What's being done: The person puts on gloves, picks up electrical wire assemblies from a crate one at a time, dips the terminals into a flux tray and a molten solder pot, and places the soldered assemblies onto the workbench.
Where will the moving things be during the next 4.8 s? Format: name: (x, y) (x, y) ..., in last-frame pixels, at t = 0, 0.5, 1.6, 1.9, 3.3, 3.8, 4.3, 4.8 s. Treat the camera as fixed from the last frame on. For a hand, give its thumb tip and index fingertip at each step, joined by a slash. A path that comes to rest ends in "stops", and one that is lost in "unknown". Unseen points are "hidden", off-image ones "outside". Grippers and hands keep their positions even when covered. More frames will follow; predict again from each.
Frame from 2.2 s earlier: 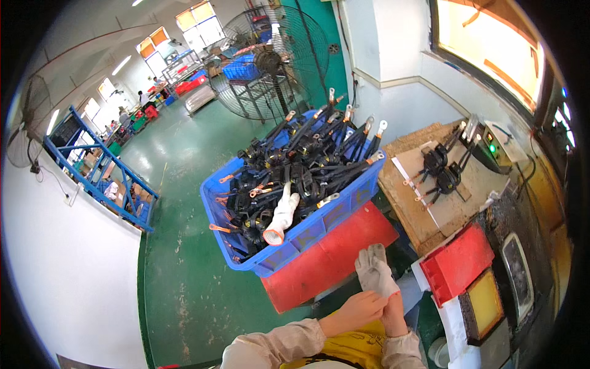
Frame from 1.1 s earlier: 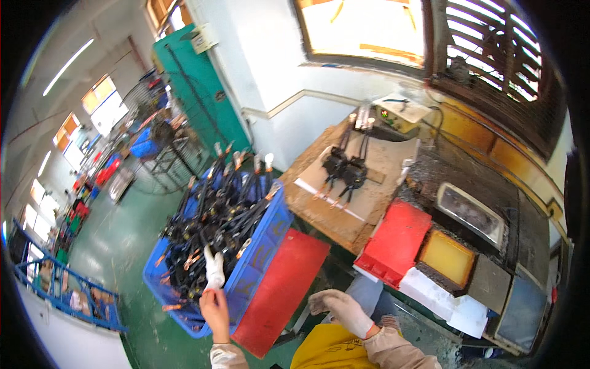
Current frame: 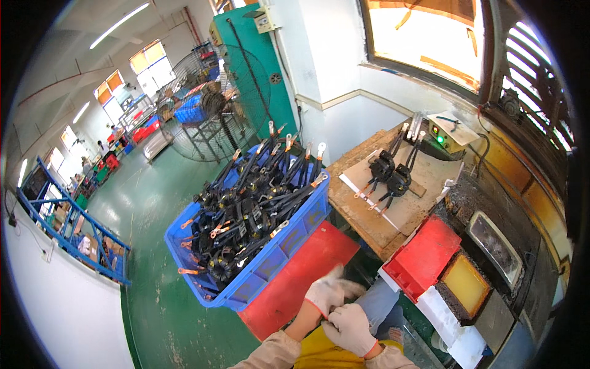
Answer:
black wire assembly with copper terminals: hidden hidden hidden (224, 264) (416, 248) (435, 242) (427, 248) (426, 247)
left hand: (355, 281)/(366, 288) (303, 257)/(326, 248) (250, 235)/(241, 221) (235, 253)/(224, 247) (416, 253)/(414, 231) (429, 256)/(432, 227) (422, 233)/(425, 225) (420, 230)/(424, 224)
right hand: (323, 324)/(333, 326) (308, 335)/(320, 334) (332, 339)/(339, 339) (334, 340)/(343, 341) (426, 266)/(418, 262) (447, 264)/(440, 260) (437, 254)/(439, 249) (433, 256)/(438, 248)

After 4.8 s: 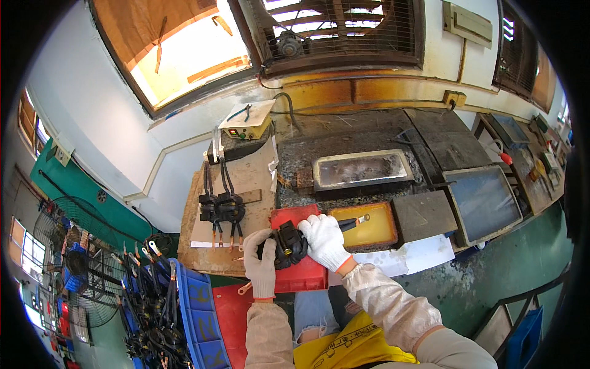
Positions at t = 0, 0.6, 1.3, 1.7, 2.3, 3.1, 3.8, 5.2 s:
black wire assembly with copper terminals: (290, 243) (290, 242) (289, 236) (291, 237) (292, 233) (312, 196) (313, 195) (314, 191)
left hand: (268, 241)/(267, 232) (271, 240)/(268, 231) (290, 242)/(272, 223) (306, 248)/(280, 219) (293, 248)/(279, 213) (311, 214)/(294, 175) stops
right hand: (307, 238)/(304, 230) (307, 236)/(304, 229) (307, 278)/(299, 267) (304, 285)/(296, 276) (302, 284)/(292, 273) (307, 278)/(299, 265) (325, 205)/(317, 176) (325, 195)/(319, 178)

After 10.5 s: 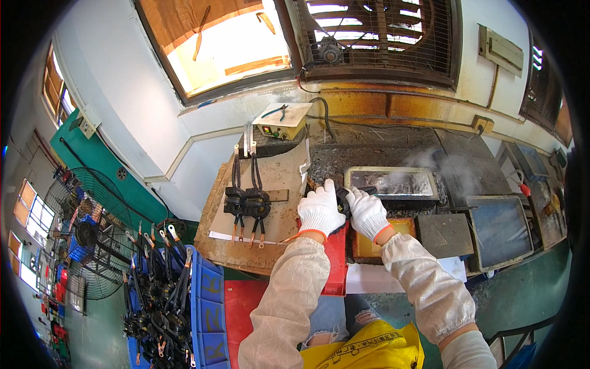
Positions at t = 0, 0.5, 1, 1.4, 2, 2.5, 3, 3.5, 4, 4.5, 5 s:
black wire assembly with copper terminals: (342, 198) (342, 198) (342, 198) (342, 198) (342, 198) (342, 197) (341, 199) (341, 204) (343, 210) (340, 209) (338, 206)
left hand: (341, 218)/(326, 184) (341, 218)/(325, 183) (341, 217)/(325, 183) (341, 218)/(325, 183) (342, 218)/(326, 183) (341, 218)/(326, 182) (340, 219)/(325, 183) (339, 221)/(328, 183) (339, 224)/(335, 192) (339, 224)/(329, 193) (339, 221)/(326, 188)
right hand: (355, 212)/(349, 190) (356, 212)/(349, 190) (355, 211)/(349, 190) (355, 211)/(350, 190) (356, 211)/(350, 190) (355, 209)/(350, 190) (354, 205)/(349, 189) (352, 204)/(349, 188) (352, 215)/(347, 189) (353, 211)/(340, 190) (333, 191)/(337, 186)

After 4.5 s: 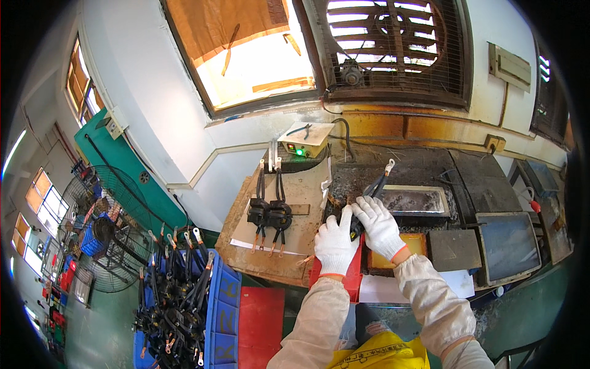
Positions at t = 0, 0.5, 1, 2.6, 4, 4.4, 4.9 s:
black wire assembly with copper terminals: (357, 222) (355, 221) (348, 216) (322, 232) (303, 209) (303, 211) (302, 203)
left hand: (355, 237)/(347, 207) (355, 234)/(344, 203) (358, 233)/(334, 203) (330, 223)/(306, 218) (308, 220)/(297, 198) (303, 230)/(298, 201) (312, 209)/(297, 189)
right hand: (369, 225)/(357, 205) (351, 206)/(355, 202) (344, 208)/(344, 193) (350, 260)/(357, 242) (338, 276)/(343, 255) stops

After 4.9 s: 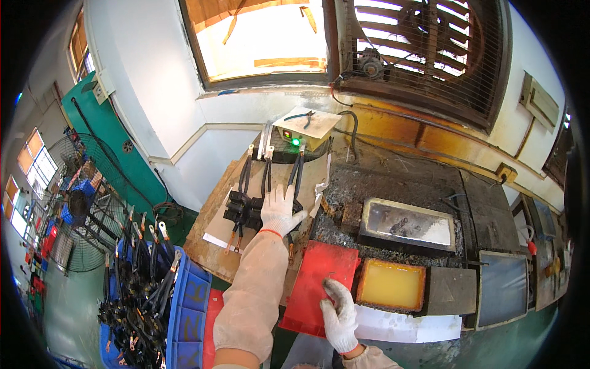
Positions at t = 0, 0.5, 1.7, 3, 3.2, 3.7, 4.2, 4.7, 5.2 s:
black wire assembly with copper terminals: hidden hidden (140, 323) (139, 315) (151, 312) (313, 292) (315, 284) (315, 281) (310, 280)
left hand: (303, 213)/(289, 188) (211, 303)/(193, 274) (189, 335)/(170, 317) (147, 315)/(128, 306) (158, 316)/(137, 297) (319, 290)/(308, 265) (304, 300)/(283, 252) (315, 302)/(301, 263) (312, 298)/(297, 265)
right hand: (322, 304)/(329, 282) (322, 296)/(320, 279) (327, 290)/(320, 284) (317, 296)/(312, 290) (319, 296)/(313, 290) (349, 313)/(351, 299) (341, 283)/(340, 262) (338, 279)/(336, 266) (336, 282)/(335, 268)

